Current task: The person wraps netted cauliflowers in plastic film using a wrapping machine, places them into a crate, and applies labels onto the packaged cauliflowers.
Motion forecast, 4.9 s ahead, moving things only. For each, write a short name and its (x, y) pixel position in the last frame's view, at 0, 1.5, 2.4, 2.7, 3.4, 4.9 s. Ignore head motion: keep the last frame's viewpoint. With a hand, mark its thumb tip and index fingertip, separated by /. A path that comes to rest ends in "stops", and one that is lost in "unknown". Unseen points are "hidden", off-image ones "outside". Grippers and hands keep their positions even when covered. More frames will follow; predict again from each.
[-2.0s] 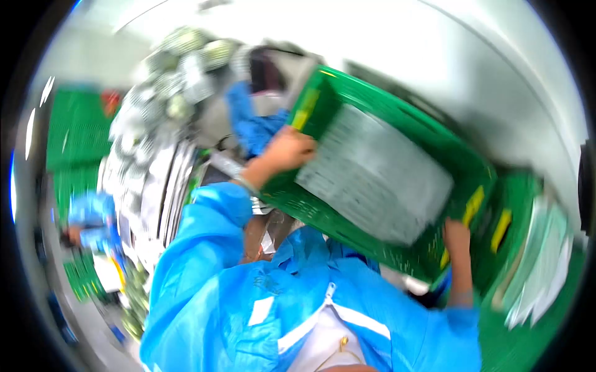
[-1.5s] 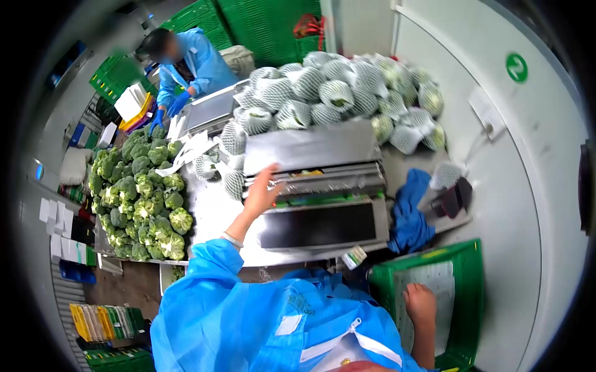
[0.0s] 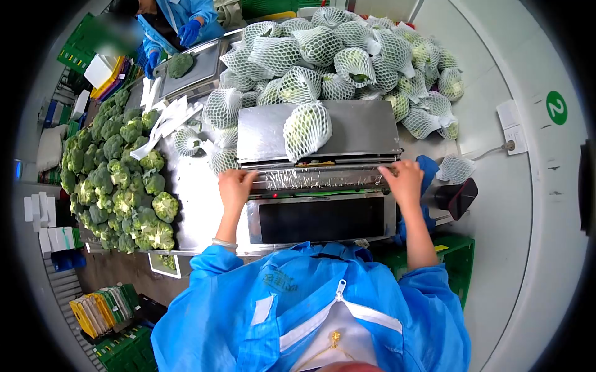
netted cauliflower: (307, 130) (325, 218) (326, 258) (340, 305) (411, 311) hidden
left hand: (253, 174)/(246, 176) (298, 210)/(313, 223) (316, 237)/(315, 230) (337, 263)/(324, 259) (432, 287)/(428, 292) (223, 109)/(209, 93)
right hand: (383, 171)/(394, 166) (350, 225)/(358, 234) (337, 249)/(336, 237) (360, 286)/(346, 283) (424, 342)/(436, 298) (314, 178)/(315, 160)

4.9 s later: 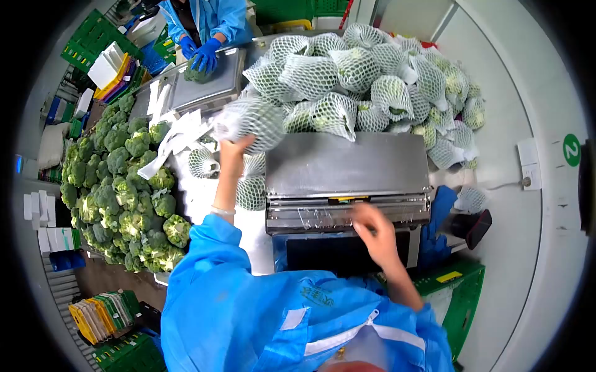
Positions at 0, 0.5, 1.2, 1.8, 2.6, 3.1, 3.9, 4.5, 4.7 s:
netted cauliflower: (251, 126) (358, 174) (363, 183) (352, 182) (348, 263) (352, 320) (426, 329) (434, 283) (437, 287)
clear plastic wrapping film: (340, 217) (340, 217) (357, 201) (346, 199) (343, 214) stops
left hand: (254, 140)/(235, 116) (333, 199)/(337, 162) (262, 191)/(272, 198) (348, 197)/(340, 167) (307, 251)/(308, 264) (354, 296)/(351, 292) (428, 314)/(422, 316) (430, 289)/(433, 284) (360, 217)/(359, 204)
right hand: (356, 225)/(359, 207) (373, 201)/(389, 158) (456, 206)/(448, 206) (374, 186)/(376, 177) (393, 252)/(393, 262) (367, 298)/(359, 299) (436, 349)/(446, 322) (423, 284)/(446, 281) (430, 289)/(450, 283)

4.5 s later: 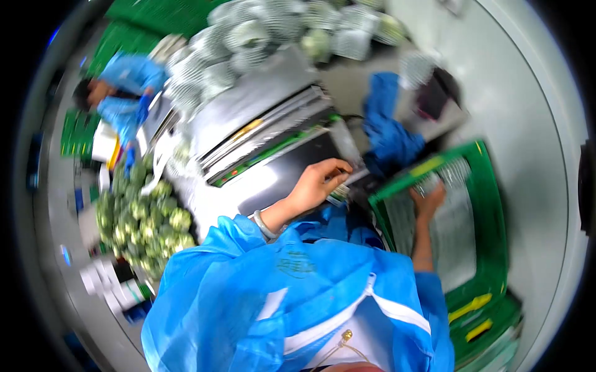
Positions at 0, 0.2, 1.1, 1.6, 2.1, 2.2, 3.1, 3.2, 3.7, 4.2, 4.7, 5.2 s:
netted cauliflower: hidden hidden (139, 130) (160, 121) (160, 121) (160, 121) (236, 170) (249, 175) (268, 181) (249, 241) (313, 290) (429, 232)
clear plastic wrapping film: (275, 148) (275, 148) (275, 148) (270, 143) (228, 140) (216, 116) (257, 149) (264, 158) (266, 145) stops
left hand: (346, 177)/(349, 169) (232, 135)/(229, 127) (173, 137)/(169, 130) (198, 157)/(197, 161) (152, 166)/(159, 168) (147, 143)/(153, 140) (223, 161)/(250, 173) (233, 179)/(253, 188) (248, 184)/(246, 188) (253, 198)/(253, 201) (320, 208)/(336, 213) (406, 232)/(412, 204)
right hand: (411, 191)/(440, 178) (422, 194)/(445, 178) (196, 143)/(193, 116) (281, 94)/(294, 82) (225, 90)/(224, 95) (201, 77)/(202, 80) (254, 173)/(270, 176) (276, 179)/(292, 178) (299, 156)/(311, 162) (242, 211)/(246, 211) (332, 274)/(336, 252) (400, 248)/(445, 218)

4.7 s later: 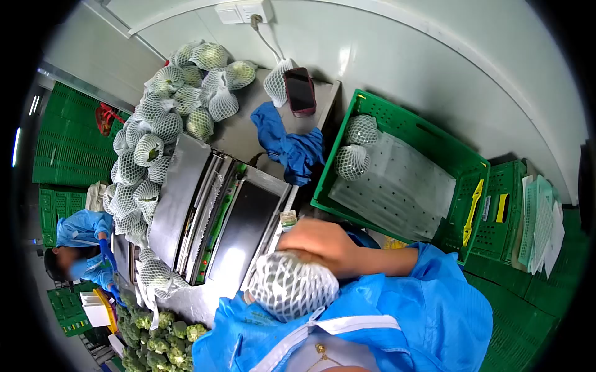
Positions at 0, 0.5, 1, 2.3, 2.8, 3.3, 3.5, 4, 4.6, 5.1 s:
netted cauliflower: (292, 285) (356, 179) (339, 180) hidden hidden hidden hidden hidden hidden (342, 190)
netted cauliflower: hidden hidden hidden (170, 211) (173, 203) (173, 203) (173, 203) (173, 206) (224, 243) (244, 236)
clear plastic wrapping film: (213, 225) (213, 225) (213, 225) (213, 225) (212, 221) (206, 221) (161, 216) (197, 214) (217, 230) (216, 221)
left hand: (265, 231)/(283, 227) (338, 195)/(335, 175) (245, 234)/(215, 218) (164, 230)/(153, 221) (186, 256)/(180, 259) (181, 259)/(184, 265) (120, 257)/(127, 258) (177, 225)/(155, 209) (203, 261)/(223, 258) (225, 254)/(225, 255)
right hand: (290, 259)/(279, 241) (352, 212)/(366, 161) (343, 200)/(333, 180) (173, 210)/(161, 190) (214, 187)/(217, 175) (204, 184)/(208, 186) (155, 162)/(153, 166) (172, 201)/(177, 183) (223, 224)/(239, 226) (240, 210)/(250, 210)

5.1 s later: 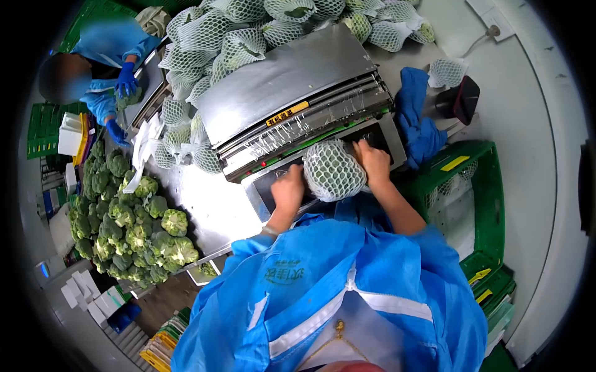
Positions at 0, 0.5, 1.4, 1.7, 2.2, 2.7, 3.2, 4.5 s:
netted cauliflower: (333, 170) (340, 254) (478, 213) (476, 195) (470, 193) stops
netted cauliflower: hidden hidden hidden hidden (181, 148) (172, 137) (213, 84) (268, 80)
clear plastic wrapping film: (303, 128) (303, 128) (303, 128) (303, 128) (303, 128) (303, 128) (303, 128) (289, 102)
left hand: (298, 172)/(296, 174) (351, 204)/(345, 212) (479, 198)/(473, 198) (472, 191)/(473, 176) (229, 125)/(195, 117) (178, 141)/(163, 136) (212, 95)/(209, 91) (244, 85)/(246, 82)
right hand: (356, 146)/(364, 153) (354, 230)/(345, 228) (478, 231)/(494, 217) (472, 197)/(486, 202) (485, 189)/(498, 192) (368, 156)/(367, 148) (243, 108)/(258, 63) (297, 63)/(306, 61)

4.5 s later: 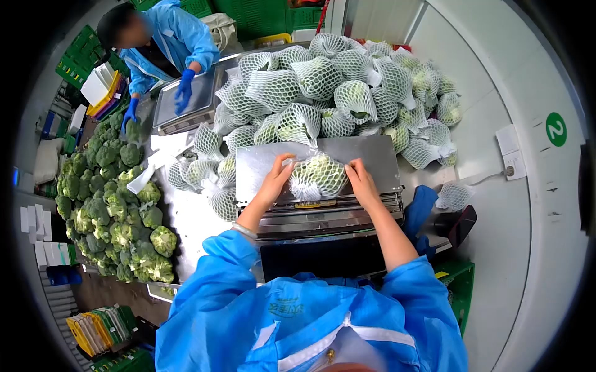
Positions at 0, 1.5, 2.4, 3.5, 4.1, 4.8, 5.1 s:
netted cauliflower: (319, 177) (318, 291) (404, 371) (423, 312) hidden hidden hidden
netted cauliflower: hidden hidden hidden hidden (205, 168) (319, 172) (316, 171)
clear plastic wrapping film: (319, 191) (320, 217) stops
left hand: (293, 167)/(293, 162) (305, 271)/(302, 265) (403, 340)/(402, 344) (356, 262)/(364, 254) (209, 170)/(194, 164) (323, 196)/(316, 162) (256, 217)/(249, 218)
right hand: (344, 168)/(350, 165) (324, 282)/(322, 275) outside/(407, 352) (418, 318)/(435, 311) (379, 282)/(381, 276) (336, 199)/(342, 168) (383, 214)/(392, 208)

